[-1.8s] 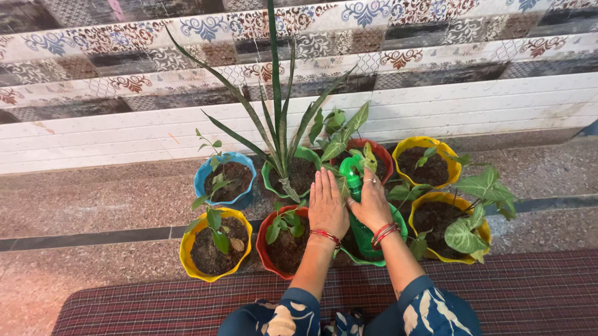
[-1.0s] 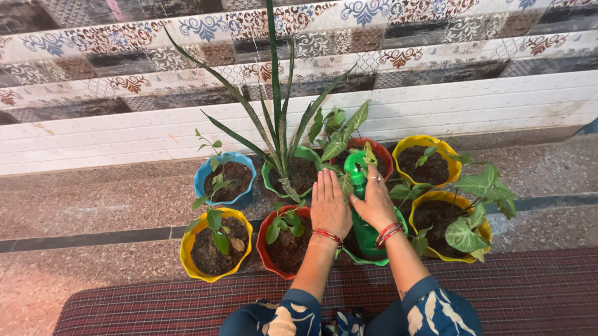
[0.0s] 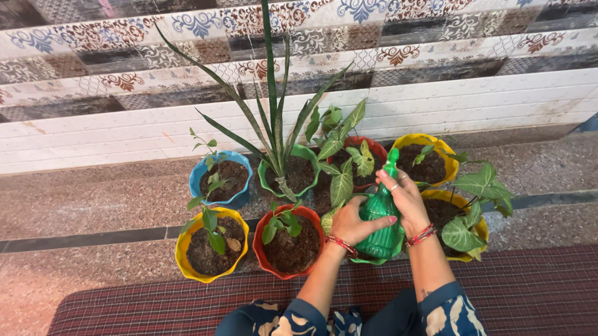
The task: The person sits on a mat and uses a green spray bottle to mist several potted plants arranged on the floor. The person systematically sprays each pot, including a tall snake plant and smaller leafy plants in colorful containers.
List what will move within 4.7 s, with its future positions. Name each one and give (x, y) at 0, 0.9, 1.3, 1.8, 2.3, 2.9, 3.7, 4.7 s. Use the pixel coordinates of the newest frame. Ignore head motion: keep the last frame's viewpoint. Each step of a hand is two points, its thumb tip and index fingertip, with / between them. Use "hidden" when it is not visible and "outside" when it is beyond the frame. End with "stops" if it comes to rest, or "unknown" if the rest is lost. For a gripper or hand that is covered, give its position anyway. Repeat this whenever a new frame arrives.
green spray bottle: (380, 212) (395, 244) (388, 251) (393, 264) (372, 267) (375, 278) (372, 280) (401, 220)
left hand: (392, 222)/(365, 201) (407, 275)/(374, 236) (406, 280)/(366, 250) (410, 295)/(374, 260) (392, 283)/(357, 259) (393, 298)/(356, 267) (396, 302)/(354, 275) (406, 263)/(375, 212)
right hand: (383, 174)/(382, 171) (401, 209)/(401, 208) (388, 214)/(386, 214) (396, 227)/(399, 225) (371, 232)/(380, 223) (376, 242)/(382, 236) (365, 244)/(365, 233) (412, 187)/(408, 193)

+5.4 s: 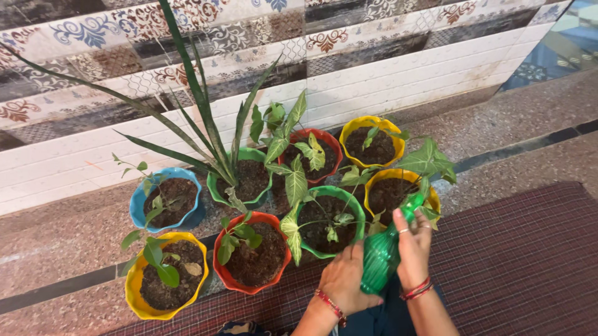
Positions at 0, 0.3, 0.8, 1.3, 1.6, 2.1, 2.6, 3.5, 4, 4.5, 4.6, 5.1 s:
green spray bottle: (386, 247) (397, 242) (415, 207) (467, 198) (466, 207) (443, 249) (457, 207) (415, 141) (385, 137) (400, 142) (394, 142) (342, 172)
left hand: (379, 304)/(358, 239) (393, 298)/(368, 231) (421, 267)/(387, 210) (477, 292)/(438, 215) (471, 293)/(435, 219) (446, 279)/(417, 258) (456, 264)/(424, 222) (443, 211)/(396, 154) (413, 193)/(362, 153) (419, 194)/(375, 156) (421, 196)/(370, 158) (385, 213)/(329, 194)
right hand: (399, 213)/(411, 207) (411, 207)/(414, 204) (427, 167)/(434, 161) (473, 152)/(461, 159) (476, 166)/(463, 172) (457, 212)/(440, 219) (480, 163)/(469, 163) (401, 105)/(400, 116) (371, 103)/(374, 113) (388, 108)/(395, 118) (380, 107)/(383, 116) (321, 140)/(322, 147)

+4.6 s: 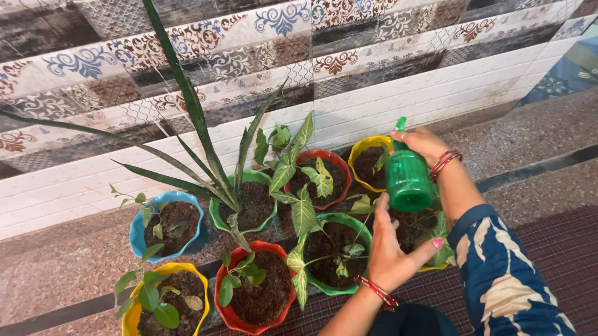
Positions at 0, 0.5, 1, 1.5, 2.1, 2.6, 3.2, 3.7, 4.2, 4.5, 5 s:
green spray bottle: (406, 170) (351, 202) (338, 224) (318, 208) (326, 169) (314, 162) (304, 165) (349, 203) (340, 244) (354, 275) (373, 270)
left hand: (440, 243)/(383, 194) (400, 258)/(338, 232) (402, 289)/(332, 261) (372, 272)/(311, 247) (349, 220)/(312, 197) (342, 222)/(305, 196) (336, 228)/(292, 199) (372, 253)/(339, 229) (376, 289)/(341, 253) (377, 327)/(351, 290) (386, 328)/(362, 288)
right hand: (391, 134)/(393, 142) (328, 169)/(329, 175) (308, 191)/(308, 188) (289, 174)/(290, 171) (307, 139)/(305, 147) (286, 135)/(292, 146) (271, 141)/(282, 153) (320, 175)/(329, 188) (306, 215)/(313, 223) (322, 242)/(327, 249) (357, 227)/(361, 239)

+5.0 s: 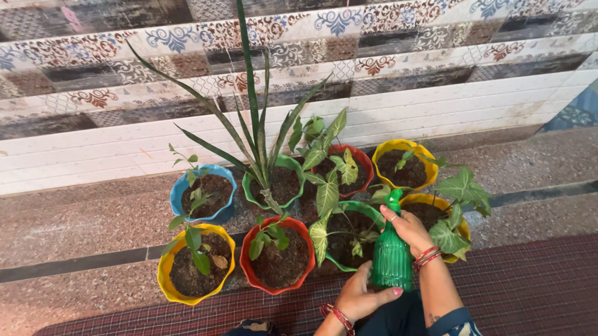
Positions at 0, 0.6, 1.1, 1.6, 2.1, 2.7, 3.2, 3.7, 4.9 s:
green spray bottle: (392, 245) (373, 282) (389, 298) (364, 291) (319, 282) (307, 301) (300, 304) (311, 299) (307, 185)
left hand: (400, 292)/(379, 261) (381, 313)/(358, 283) (384, 320)/(363, 311) (367, 319)/(339, 310) (317, 300)/(304, 294) (304, 318)/(302, 308) (297, 328)/(288, 292) (315, 323)/(300, 293) (334, 237)/(293, 204)
right hand: (381, 207)/(383, 221) (352, 245)/(352, 246) (383, 255)/(379, 266) (351, 254)/(348, 252) (299, 247)/(292, 244) (283, 269)/(282, 269) (275, 277)/(274, 276) (294, 264)/(294, 267) (284, 157)/(286, 169)

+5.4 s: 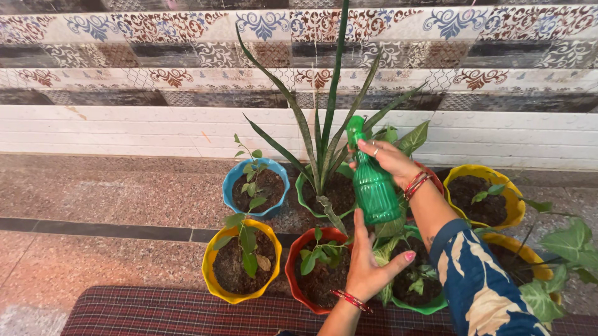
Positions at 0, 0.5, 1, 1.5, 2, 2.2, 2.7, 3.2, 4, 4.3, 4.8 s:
green spray bottle: (372, 177) (376, 201) (358, 186) (350, 192) (308, 185) (303, 186) (281, 186) (288, 189) (268, 202) (282, 237) (281, 266)
left hand: (411, 256)/(353, 211) (417, 267)/(369, 224) (402, 251)/(347, 213) (398, 261)/(349, 214) (318, 216)/(283, 195) (306, 222)/(289, 200) (289, 233)/(267, 204) (285, 238)/(267, 209) (276, 243)/(256, 216) (293, 268)/(270, 242) (282, 282)/(273, 264)
right hand: (360, 142)/(351, 152) (353, 170)/(350, 182) (336, 156)/(335, 164) (317, 172)/(325, 172) (277, 160)/(294, 166) (276, 161)/(289, 172) (252, 157)/(259, 171) (268, 157)/(271, 170) (244, 169)/(249, 176) (259, 198)/(262, 209) (255, 225)/(256, 234)

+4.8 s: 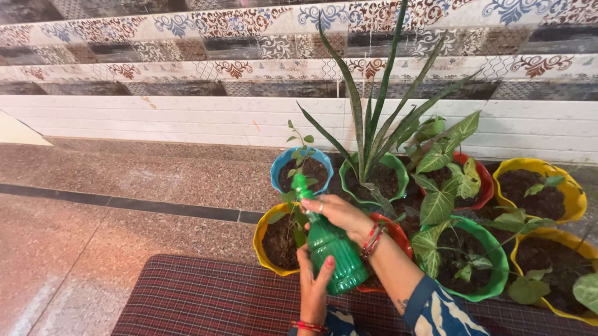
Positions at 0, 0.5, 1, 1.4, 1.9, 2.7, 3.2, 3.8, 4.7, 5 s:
green spray bottle: (328, 243) (333, 264) (314, 274) (329, 281) (321, 283) (315, 296) (374, 311) (394, 310) (400, 295) (395, 296)
left hand: (330, 257)/(318, 242) (336, 271)/(327, 259) (321, 281)/(309, 270) (335, 288)/(324, 276) (326, 288)/(312, 285) (323, 308)/(306, 285) outside/(375, 297) outside/(389, 296) (406, 319)/(391, 285) (398, 315)/(384, 287)
right hand: (305, 202)/(304, 211) (312, 223)/(311, 230) (289, 235)/(290, 244) (317, 238)/(314, 250) (311, 241)/(304, 251) (300, 253)/(295, 265) (357, 276)/(355, 271) (381, 272)/(377, 271) (398, 249)/(389, 254) (393, 250)/(384, 258)

